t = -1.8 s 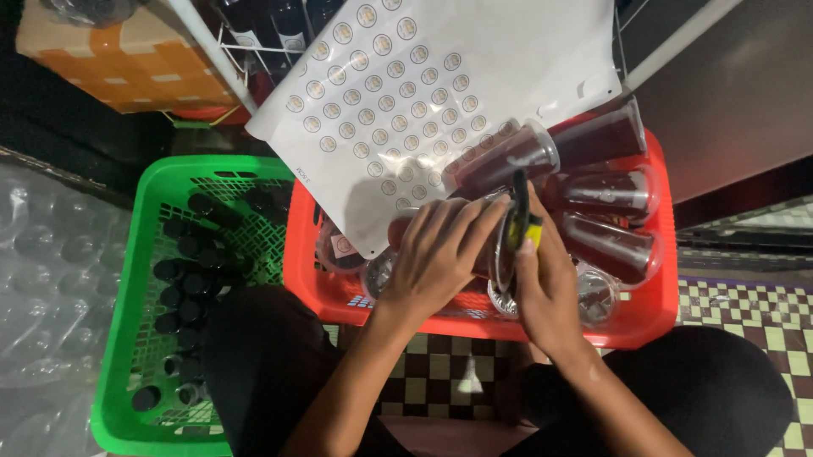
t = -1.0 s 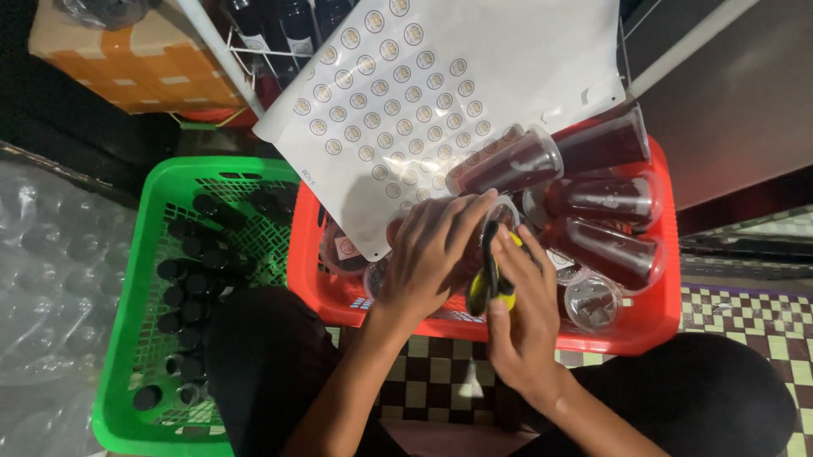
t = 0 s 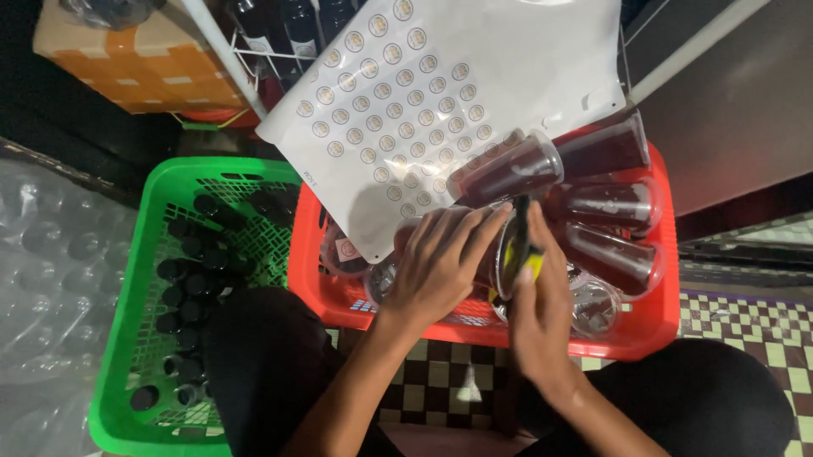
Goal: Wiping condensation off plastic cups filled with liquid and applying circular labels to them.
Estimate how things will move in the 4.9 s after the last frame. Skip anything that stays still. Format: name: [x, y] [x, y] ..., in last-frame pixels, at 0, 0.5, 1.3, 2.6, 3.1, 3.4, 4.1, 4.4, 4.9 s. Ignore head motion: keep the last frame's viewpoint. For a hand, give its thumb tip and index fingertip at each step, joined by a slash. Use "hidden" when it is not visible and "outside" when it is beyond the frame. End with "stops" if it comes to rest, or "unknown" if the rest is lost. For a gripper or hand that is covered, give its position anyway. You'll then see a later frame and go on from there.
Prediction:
clear plastic cup of dark liquid: [462, 249] [474, 255] [485, 237] [471, 253] [476, 242] [468, 251] [471, 255] [483, 239] [457, 246]
yellow and gray cloth: [521, 246] [535, 240] [548, 248] [535, 251] [529, 247] [523, 251] [519, 238] [521, 245] [483, 265]
left hand: [477, 236]/[505, 205] [484, 237]/[515, 219] [524, 271]/[490, 189] [503, 237]/[483, 216] [472, 217]/[453, 202] [495, 222]/[480, 210] [473, 235]/[467, 216] [489, 245]/[461, 192] [479, 237]/[459, 211]
right hand: [527, 269]/[520, 219] [543, 252]/[530, 245] [576, 245]/[537, 216] [536, 245]/[528, 223] [547, 250]/[545, 204] [509, 260]/[525, 218] [512, 273]/[514, 225] [521, 275]/[528, 230] [492, 295]/[503, 234]

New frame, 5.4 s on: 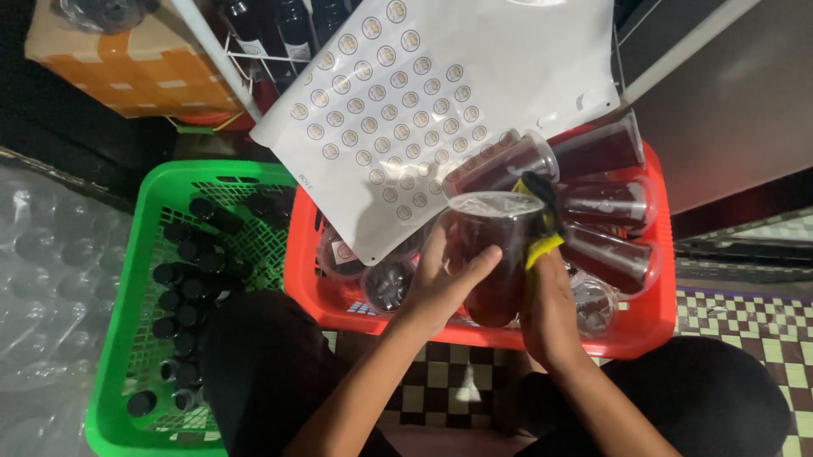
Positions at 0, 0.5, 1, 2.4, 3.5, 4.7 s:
clear plastic cup of dark liquid: [494, 255] [468, 258] [463, 250] [446, 247] [496, 243] [499, 246]
yellow and gray cloth: [541, 226] [509, 241] [495, 255] [496, 273] [527, 281] [536, 255]
left hand: [509, 246]/[489, 227] [472, 239]/[470, 221] [472, 239]/[468, 217] [440, 224]/[455, 208] [497, 267]/[482, 202] [500, 260]/[479, 203]
right hand: [534, 259]/[530, 229] [506, 278]/[514, 226] [488, 286]/[495, 233] [500, 291]/[490, 256] [537, 268]/[522, 270] [552, 260]/[533, 267]

